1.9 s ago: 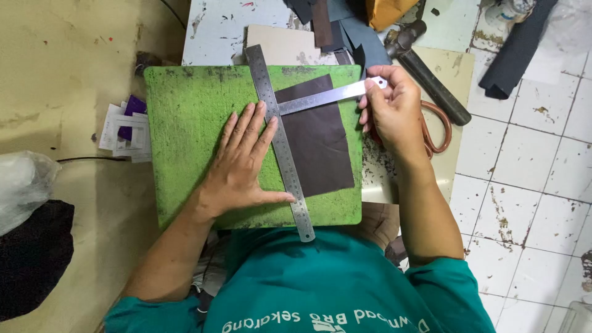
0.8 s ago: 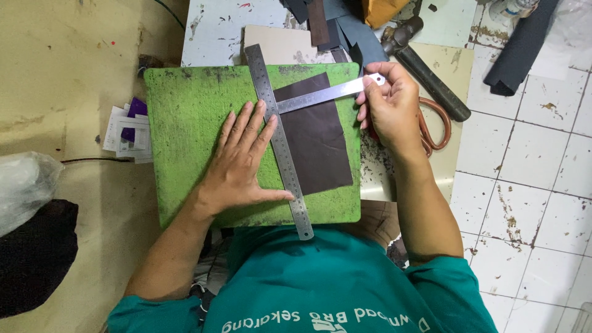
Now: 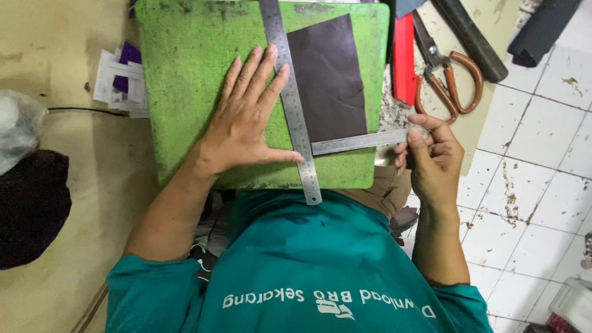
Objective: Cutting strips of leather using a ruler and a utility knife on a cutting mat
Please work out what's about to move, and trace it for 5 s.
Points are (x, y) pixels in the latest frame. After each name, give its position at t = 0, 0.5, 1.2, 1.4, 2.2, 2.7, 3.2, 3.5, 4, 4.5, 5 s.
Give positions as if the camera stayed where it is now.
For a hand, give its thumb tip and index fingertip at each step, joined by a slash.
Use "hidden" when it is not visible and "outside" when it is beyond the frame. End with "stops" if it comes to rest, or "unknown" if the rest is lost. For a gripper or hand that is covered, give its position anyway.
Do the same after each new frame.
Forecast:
short steel ruler: (368, 141) (364, 140) (363, 140) (364, 140) (370, 62) (376, 71) stops
red utility knife: (403, 57) (403, 57) (403, 57) (403, 57) (401, 39) (423, 113) (344, 111) (302, 71) (298, 67) (325, 188) (316, 93)
left hand: (306, 164)/(287, 66) (303, 164)/(286, 65) (303, 165)/(288, 66) (302, 164)/(287, 66) (300, 151)/(287, 73) (305, 149)/(287, 75) (303, 149)/(286, 71) (290, 145)/(284, 77) (284, 135)/(283, 78) (310, 150)/(291, 63) (302, 151)/(285, 71)
right hand: (411, 132)/(411, 119) (406, 131)/(403, 119) (404, 132)/(402, 119) (404, 131)/(402, 119) (386, 59)/(411, 31) (439, 108)/(425, 83) (345, 151)/(360, 102) (318, 121)/(315, 69) (314, 115)/(303, 64) (336, 231)/(332, 196) (326, 139)/(322, 94)

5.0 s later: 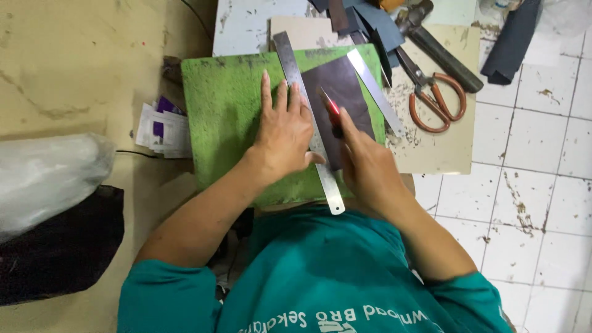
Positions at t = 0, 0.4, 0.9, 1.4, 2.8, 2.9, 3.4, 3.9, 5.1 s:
long steel ruler: (309, 123) (308, 123) (307, 119) (308, 123) (307, 127) (314, 127) (363, 122) (362, 115) (412, 96)
red utility knife: (333, 111) (314, 93) (343, 181) (353, 137) (340, 176) (362, 168) (419, 173) (411, 173) (443, 187)
dark brown leather sheet: (340, 97) (340, 97) (340, 97) (340, 97) (340, 97) (340, 97) (340, 97) (340, 97) (349, 139)
long leather strip: hidden hidden hidden hidden hidden hidden (299, 108) (280, 139) (262, 110)
left hand: (323, 164)/(303, 100) (310, 159)/(302, 106) (328, 163)/(305, 95) (325, 163)/(304, 100) (286, 105)/(279, 91) (284, 105)/(280, 92) (306, 89)/(291, 83) (264, 105)/(252, 79) (352, 115)/(362, 107)
right hand: (345, 148)/(339, 110) (328, 127)/(319, 92) (359, 223)/(352, 182) (363, 175)/(359, 132) (324, 206)/(344, 162) (337, 203)/(355, 146) (393, 199)/(410, 181) (381, 185)/(404, 176) (412, 184)/(433, 153)

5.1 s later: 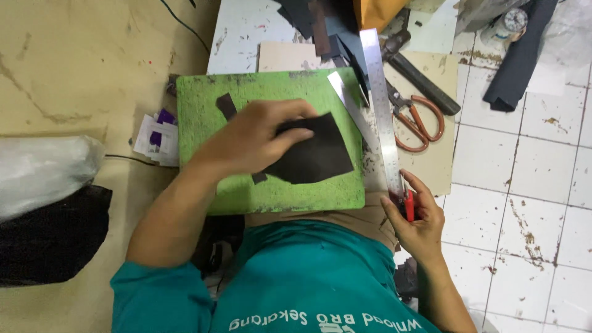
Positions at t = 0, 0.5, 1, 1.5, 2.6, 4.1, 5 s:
long steel ruler: (382, 116) (366, 135) (351, 137) (310, 153) (308, 154) (311, 161) (312, 166)
red utility knife: (409, 203) (386, 216) (368, 228) (333, 225) (328, 227) (334, 193) (327, 173)
dark brown leather sheet: (310, 151) (304, 146) (355, 127) stops
left hand: (310, 128)/(321, 122) (304, 131)/(305, 117) (320, 92)/(330, 81) (280, 138)/(281, 104) (306, 152)/(297, 118) (320, 166)/(301, 121) (312, 163)/(299, 126)
right hand: (383, 200)/(402, 170) (369, 212)/(385, 184) (353, 224)/(369, 198) (329, 231)/(337, 198) (330, 232)/(334, 201) (351, 235)/(340, 193) (333, 215)/(330, 170)

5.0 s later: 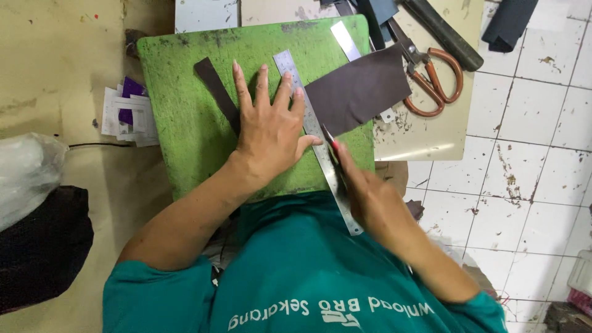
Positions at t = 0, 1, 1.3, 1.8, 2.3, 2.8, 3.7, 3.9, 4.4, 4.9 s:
long steel ruler: (318, 142) (342, 124) (335, 128) (333, 128) (331, 126) (337, 143) (332, 137) (335, 139) stops
red utility knife: (336, 151) (369, 191) (362, 193) (357, 192) (355, 191) (371, 138) (356, 159) (362, 162) (339, 104) (365, 172)
short leather strip: hidden (276, 129) (280, 143) stops
left hand: (318, 140)/(300, 96) (273, 118)/(269, 111) (296, 107)/(307, 60) (296, 105)/(299, 55) (321, 115)/(314, 83) (338, 136)/(316, 86) (340, 139)/(314, 74) (342, 137)/(314, 74) (330, 136)/(316, 85) (334, 139)/(313, 85)
right hand: (344, 196)/(340, 147) (355, 202)/(363, 172) (350, 204)/(355, 171) (351, 204)/(355, 171) (347, 203)/(351, 171) (373, 168)/(380, 131) (370, 202)/(366, 161) (383, 207)/(369, 157) (348, 148)/(344, 98) (369, 202)/(367, 164)

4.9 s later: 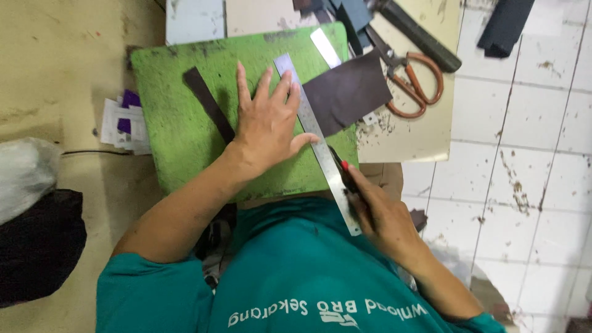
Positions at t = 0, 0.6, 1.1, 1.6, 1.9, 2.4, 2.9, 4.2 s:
long steel ruler: (318, 144) (357, 92) (356, 101) (319, 126) (307, 131) (304, 130) (303, 129) (308, 152)
red utility knife: (346, 171) (382, 173) (382, 176) (350, 195) (334, 194) (327, 197) (323, 196) (307, 103)
dark brown leather sheet: (346, 93) (346, 93) (350, 94) (328, 96) stops
short leather strip: hidden (306, 120) (288, 127) (270, 135) stops
left hand: (316, 140)/(296, 88) (303, 108)/(293, 102) (316, 96)/(303, 82) (276, 101)/(270, 71) (266, 108)/(271, 67) (269, 109)/(267, 62) (271, 111)/(265, 65) (302, 137)/(284, 91)
right hand: (351, 201)/(347, 163) (363, 187)/(390, 155) (362, 188)/(386, 152) (335, 208)/(343, 176) (324, 209)/(328, 178) (317, 210)/(322, 178) (315, 210)/(324, 180) (315, 140)/(313, 96)

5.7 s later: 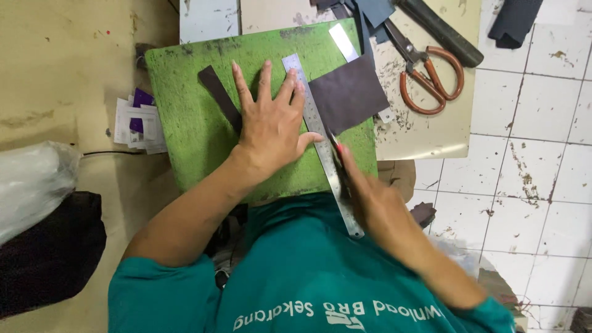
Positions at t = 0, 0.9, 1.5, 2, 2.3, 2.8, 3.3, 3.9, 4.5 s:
long steel ruler: (323, 145) (351, 86) (341, 103) stops
red utility knife: (339, 153) (381, 148) (320, 95) (334, 111) stops
short leather strip: hidden (298, 125) (270, 118) stops
left hand: (320, 138)/(298, 88) (298, 121)/(293, 114) outside outside outside outside outside outside outside
right hand: (351, 198)/(345, 149) (364, 171)/(394, 132) (323, 119)/(332, 93) outside outside outside outside outside outside

